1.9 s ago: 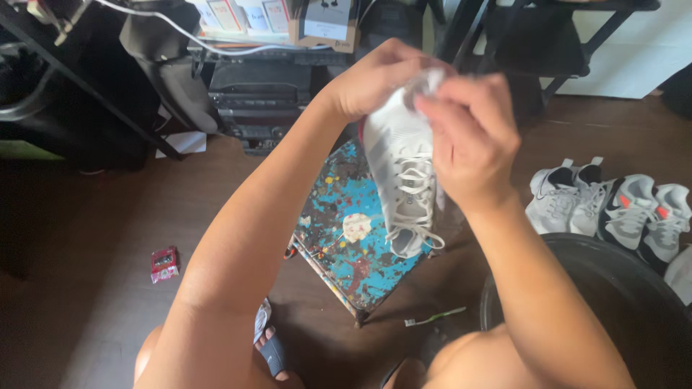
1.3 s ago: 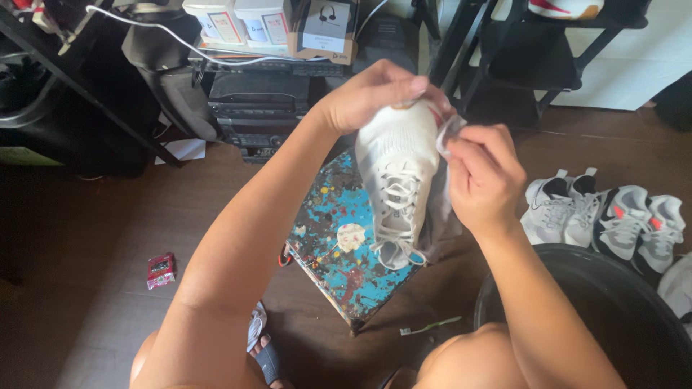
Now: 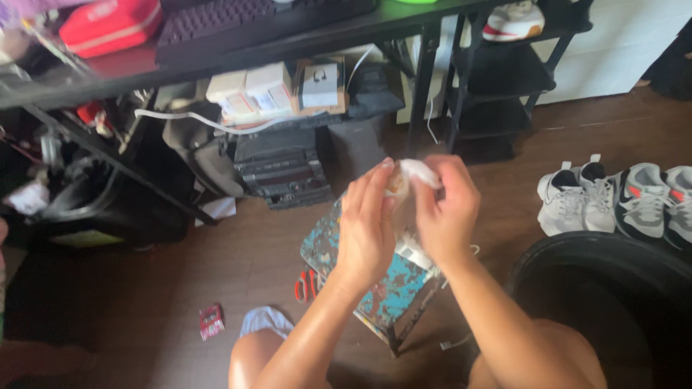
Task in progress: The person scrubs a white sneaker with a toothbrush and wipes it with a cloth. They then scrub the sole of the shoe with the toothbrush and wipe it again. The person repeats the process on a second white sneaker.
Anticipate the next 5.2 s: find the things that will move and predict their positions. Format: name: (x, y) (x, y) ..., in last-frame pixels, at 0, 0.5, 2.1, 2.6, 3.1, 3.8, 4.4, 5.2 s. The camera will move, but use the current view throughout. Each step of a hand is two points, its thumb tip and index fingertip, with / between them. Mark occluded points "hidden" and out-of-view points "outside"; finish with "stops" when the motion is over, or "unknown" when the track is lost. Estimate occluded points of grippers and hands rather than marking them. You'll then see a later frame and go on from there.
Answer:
white sneaker with red and blue stripe: (404, 221) (364, 269) (380, 264) (376, 242) (374, 237) (352, 232) (364, 235) (365, 239)
pale grey cloth: (419, 175) (387, 225) hidden (428, 286) (396, 278) (422, 266) (431, 246) (391, 241)
left hand: (388, 201)/(388, 165) (305, 291)/(296, 262) (341, 288)/(338, 274) (364, 312)/(326, 267) (374, 306)/(328, 278) (398, 343)/(396, 314) (323, 256)/(318, 241) (327, 245)/(315, 240)
right hand: (416, 171)/(423, 167) (381, 216)/(379, 207) unknown

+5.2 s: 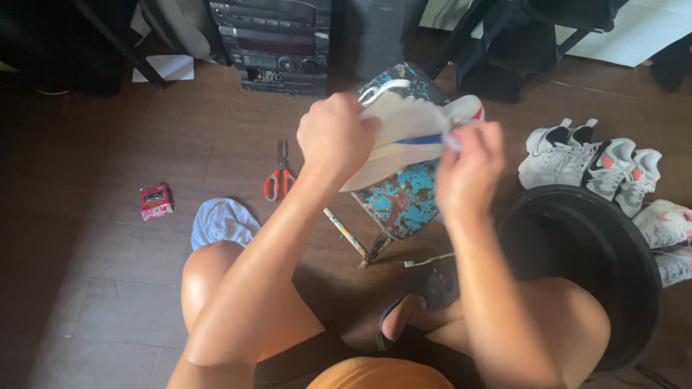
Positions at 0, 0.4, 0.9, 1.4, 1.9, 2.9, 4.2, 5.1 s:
white sneaker with red and blue stripe: (402, 135) (417, 129) (431, 136) (434, 133) (439, 124) (438, 120) (419, 110) (420, 104)
pale grey cloth: (452, 140) (427, 136) (399, 176) (385, 195) (396, 189) (393, 214) (402, 204) (375, 222)
left hand: (374, 126)/(357, 116) (374, 166)/(367, 143) (386, 172)/(391, 154) (385, 175)/(395, 151) (390, 174)/(402, 146) (386, 184)/(395, 158) (383, 177)/(394, 154) (381, 177)/(392, 153)
right hand: (451, 146)/(451, 135) (425, 148)/(418, 135) (417, 177)/(402, 167) (411, 184)/(396, 175) (412, 171)/(401, 166) (401, 175)/(397, 164) (416, 153)/(413, 130) (385, 159)/(377, 151)

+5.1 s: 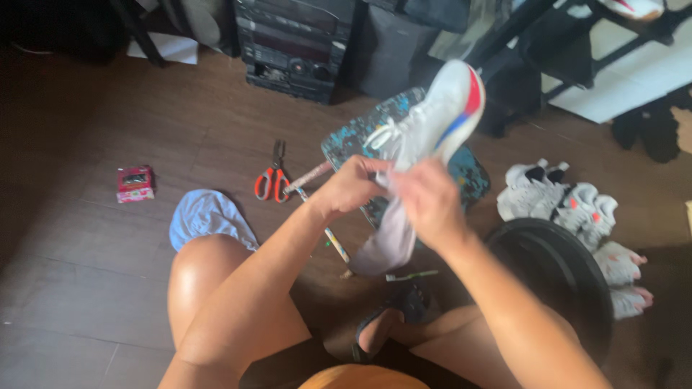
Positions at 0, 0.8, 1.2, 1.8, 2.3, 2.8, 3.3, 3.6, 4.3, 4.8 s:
white sneaker with red and blue stripe: (435, 128) (439, 127) (434, 140) (429, 136) (427, 142) (401, 132) (407, 130) (411, 126) (459, 152) (499, 135)
pale grey cloth: (389, 236) (392, 231) (389, 242) (392, 238) (377, 248) (446, 211) (414, 235) (419, 235) (400, 234) (428, 219)
left hand: (393, 192)/(406, 170) (394, 197)/(405, 183) (390, 198)/(406, 179) (388, 197)/(404, 180) (388, 197)/(395, 173) (412, 217)/(435, 183) (409, 208)/(423, 174) (410, 207)/(428, 173) (417, 190)/(446, 163) (557, 68)/(530, 59)
right hand: (406, 175)/(401, 167) (414, 170)/(407, 155) (425, 197)/(418, 185) (424, 189)/(422, 184) (405, 218)/(401, 209) (479, 166)/(483, 152) (430, 139)/(423, 130) (442, 133)/(434, 126) (472, 177)/(470, 169) (532, 159)/(540, 134)

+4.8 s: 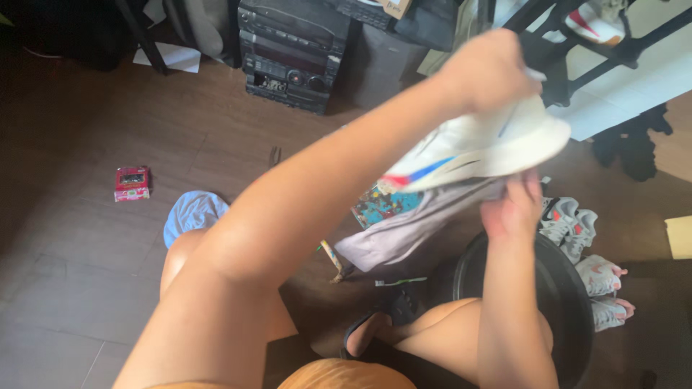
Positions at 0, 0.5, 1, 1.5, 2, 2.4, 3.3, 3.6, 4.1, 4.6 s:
white sneaker with red and blue stripe: (481, 146) (437, 157) (428, 142) (328, 88) (383, 121) (392, 118) (390, 111) (385, 124) (380, 193) (401, 198)
pale grey cloth: (416, 225) (479, 196) (426, 219) (527, 208) (450, 123) (399, 156) (383, 209) (426, 168) (397, 144) (426, 139)
left hand: (531, 86)/(508, 78) (450, 81)/(455, 90) (430, 71)/(435, 75) (277, 13)/(293, 19) (360, 44)/(370, 49) (372, 50)/(378, 49) (377, 42)/(381, 48) (374, 52)/(386, 52) (370, 100)/(381, 104) (390, 104)/(400, 107)
right hand: (512, 169)/(520, 147) (550, 133)/(554, 123) (480, 133)/(479, 130) (624, 160)/(626, 153) (490, 72)/(491, 57) (405, 152)/(397, 146) (391, 164)/(377, 158) (429, 75)/(419, 69) (402, 164)/(389, 152) (426, 143)/(417, 138)

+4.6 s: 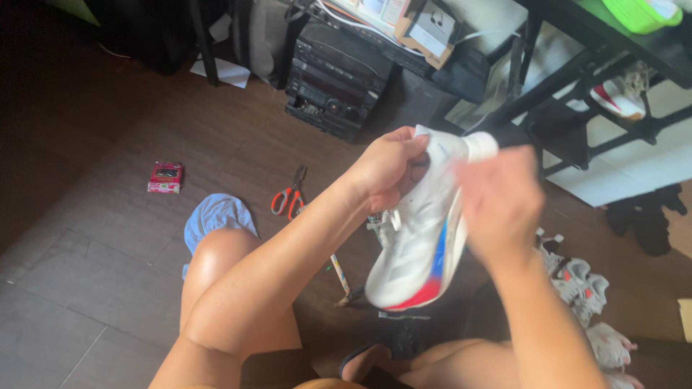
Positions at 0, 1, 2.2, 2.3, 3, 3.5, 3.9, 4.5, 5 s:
white sneaker with red and blue stripe: (427, 221) (469, 178) (455, 152) (446, 155) (441, 147) (426, 114) (454, 106) (439, 115) (456, 105)
pale grey cloth: (463, 168) (508, 208) (444, 240) (446, 244) (456, 218) (412, 205) (419, 194) (463, 180) (407, 216)
left hand: (427, 135)/(435, 139) (444, 129)/(445, 132) (468, 194)/(461, 191) (469, 202)/(466, 196) (467, 158)/(462, 158) (429, 105)/(421, 104) (441, 118)/(428, 118) (463, 143)/(453, 142) (436, 131)/(425, 134)
right hand: (461, 171)/(455, 166) (455, 223)/(448, 211) (489, 170)/(493, 160) (494, 171)/(496, 164) (502, 153)/(503, 146) (462, 103)/(457, 92) (472, 95)/(471, 87) (476, 91)/(463, 88) (468, 130)/(467, 121)

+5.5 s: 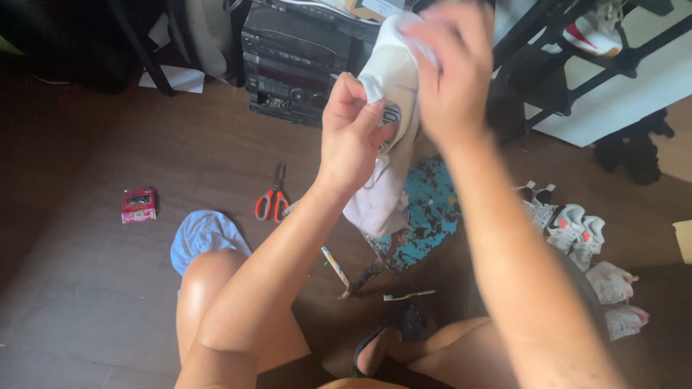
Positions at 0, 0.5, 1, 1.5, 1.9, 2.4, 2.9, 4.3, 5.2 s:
white sneaker with red and blue stripe: (389, 81) (331, 101) (337, 105) (477, 212) (559, 275) (544, 293) hidden (525, 273) (493, 295)
pale grey cloth: (384, 189) (397, 204) (376, 219) (337, 194) stops
green and white toothbrush: (409, 295) (409, 295) (409, 295) (409, 295) (409, 295) (409, 295) (409, 295) (555, 311) (516, 324)
left hand: (383, 104)/(368, 105) (268, 70)/(279, 57) (270, 67)/(280, 64) unknown
right hand: (419, 58)/(418, 45) (450, 159)/(450, 145) (409, 205)/(397, 187) (603, 331)/(601, 329) (510, 379)/(505, 381) (647, 319)/(616, 306) (502, 327)/(504, 322) (563, 317)/(562, 309) (519, 317)/(515, 317)

